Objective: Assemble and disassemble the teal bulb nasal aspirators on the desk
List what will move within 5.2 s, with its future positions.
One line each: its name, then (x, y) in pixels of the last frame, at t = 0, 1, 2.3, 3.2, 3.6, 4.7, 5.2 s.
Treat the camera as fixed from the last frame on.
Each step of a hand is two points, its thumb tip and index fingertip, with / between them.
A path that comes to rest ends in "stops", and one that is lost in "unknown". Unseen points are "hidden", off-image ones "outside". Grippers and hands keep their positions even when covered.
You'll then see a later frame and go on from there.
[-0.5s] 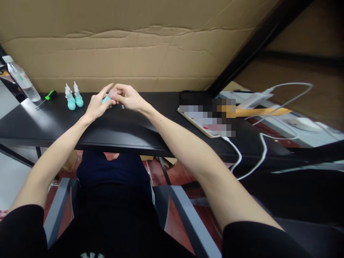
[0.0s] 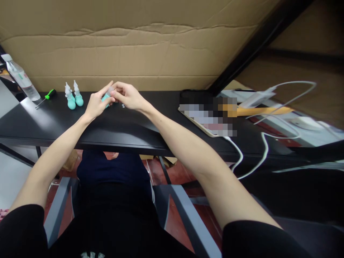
teal aspirator bulb: (105, 98) (106, 98) hidden hidden hidden (102, 101) (101, 112)
clear plastic collar: (111, 92) (113, 94) hidden (102, 95) (110, 104) hidden hidden
translucent nozzle tip: hidden hidden hidden hidden (114, 102) (113, 95) (115, 98)
left hand: (118, 96)/(113, 82) (119, 99)/(116, 77) (105, 95)/(101, 81) (110, 94)/(102, 80) (119, 108)/(114, 88) (117, 95)/(110, 93) (118, 96)/(114, 101)
right hand: (106, 92)/(108, 95) (115, 78)/(116, 90) unknown

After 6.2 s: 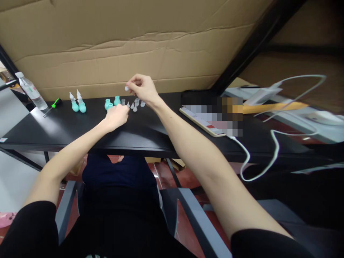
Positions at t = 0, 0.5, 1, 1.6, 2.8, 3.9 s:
teal aspirator bulb: hidden hidden hidden (116, 107) (114, 102) (115, 98)
translucent nozzle tip: (127, 88) (128, 85) (143, 104) (143, 108) hidden hidden
left hand: (122, 115)/(125, 116) (124, 106)/(124, 107) (116, 108)/(124, 91) (127, 104)/(121, 82) (125, 101)/(119, 84) (121, 100)/(115, 85)
right hand: (120, 84)/(129, 86) (122, 81)/(125, 84) (140, 106)/(141, 104) (117, 99)/(124, 99) (109, 98)/(114, 94) (117, 98)/(114, 94)

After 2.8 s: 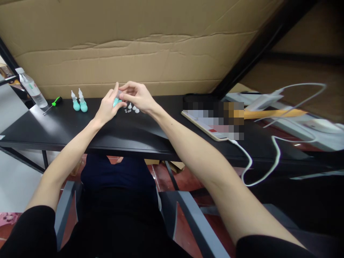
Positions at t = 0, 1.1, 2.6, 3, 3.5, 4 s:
teal aspirator bulb: (116, 102) (118, 98) (111, 97) (99, 102) (101, 110) (101, 110)
clear plastic collar: (120, 95) hidden (122, 97) (119, 107) (120, 109) (120, 111)
left hand: (127, 101)/(121, 83) (124, 100)/(117, 84) (118, 93)/(115, 86) (101, 93)/(98, 96) (99, 97)/(96, 99) (87, 98)/(65, 91)
right hand: (112, 97)/(117, 94) (119, 98)/(116, 94) (120, 94)/(121, 99) (119, 110)/(115, 105) (121, 104)/(117, 99) (121, 103)/(117, 101)

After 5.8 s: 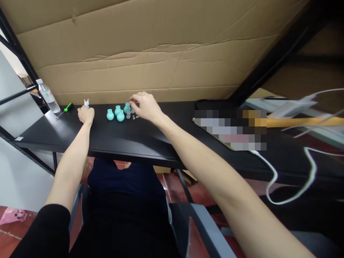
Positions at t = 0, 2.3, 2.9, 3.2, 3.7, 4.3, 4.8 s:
pair of assembled teal aspirators: (87, 107) (125, 105) (124, 106) (122, 107) (126, 107) (130, 111) (130, 108)
translucent nozzle tip: hidden (137, 97) (134, 100) (133, 101) (132, 103) hidden hidden
left hand: (88, 111)/(87, 108) (130, 106)/(126, 108) (142, 104)/(129, 109) (138, 104)/(129, 110) (129, 108)/(127, 112) (128, 114)/(130, 112) (130, 111)/(129, 114)
right hand: (130, 102)/(127, 104) (135, 77)/(129, 99) (128, 80)/(132, 101) (125, 84)/(130, 103) (123, 85)/(133, 104) (132, 93)/(136, 109) (132, 96)/(135, 108)

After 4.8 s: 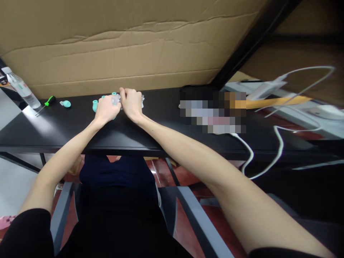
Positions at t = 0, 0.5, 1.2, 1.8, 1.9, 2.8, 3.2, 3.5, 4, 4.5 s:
pair of assembled teal aspirators: (115, 100) (120, 103) (119, 97) (111, 94) (110, 95) (114, 98) (115, 98) (118, 103) (119, 106) (121, 105)
left hand: (116, 103)/(115, 107) (118, 108)/(119, 105) (123, 94)/(118, 96) (125, 90)/(118, 95) (124, 91)/(117, 95) (120, 96)/(116, 99) (118, 99)/(117, 99) (117, 102)/(117, 101) (115, 100)/(118, 106) (117, 103)/(119, 102)
right hand: (117, 87)/(120, 100) (124, 79)/(126, 92) (111, 77)/(124, 91) (109, 80)/(126, 87) (109, 80)/(125, 87) (116, 86)/(126, 89) (116, 93)/(122, 93) (120, 97)/(124, 94) (118, 101)/(123, 95) (116, 97)/(122, 94)

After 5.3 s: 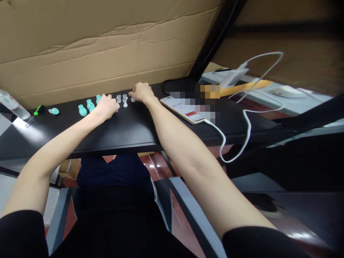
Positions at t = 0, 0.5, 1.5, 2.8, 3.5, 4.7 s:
pair of assembled teal aspirators: (114, 107) (109, 97) (102, 103) (97, 96) (98, 100) (92, 94)
translucent nozzle tip: (132, 99) (127, 104) (127, 104) hidden hidden hidden
left hand: (108, 110)/(111, 111) (109, 103)/(113, 100) (107, 113)/(104, 100) (102, 103)/(96, 90) (102, 103)/(95, 87) (101, 92)/(94, 86)

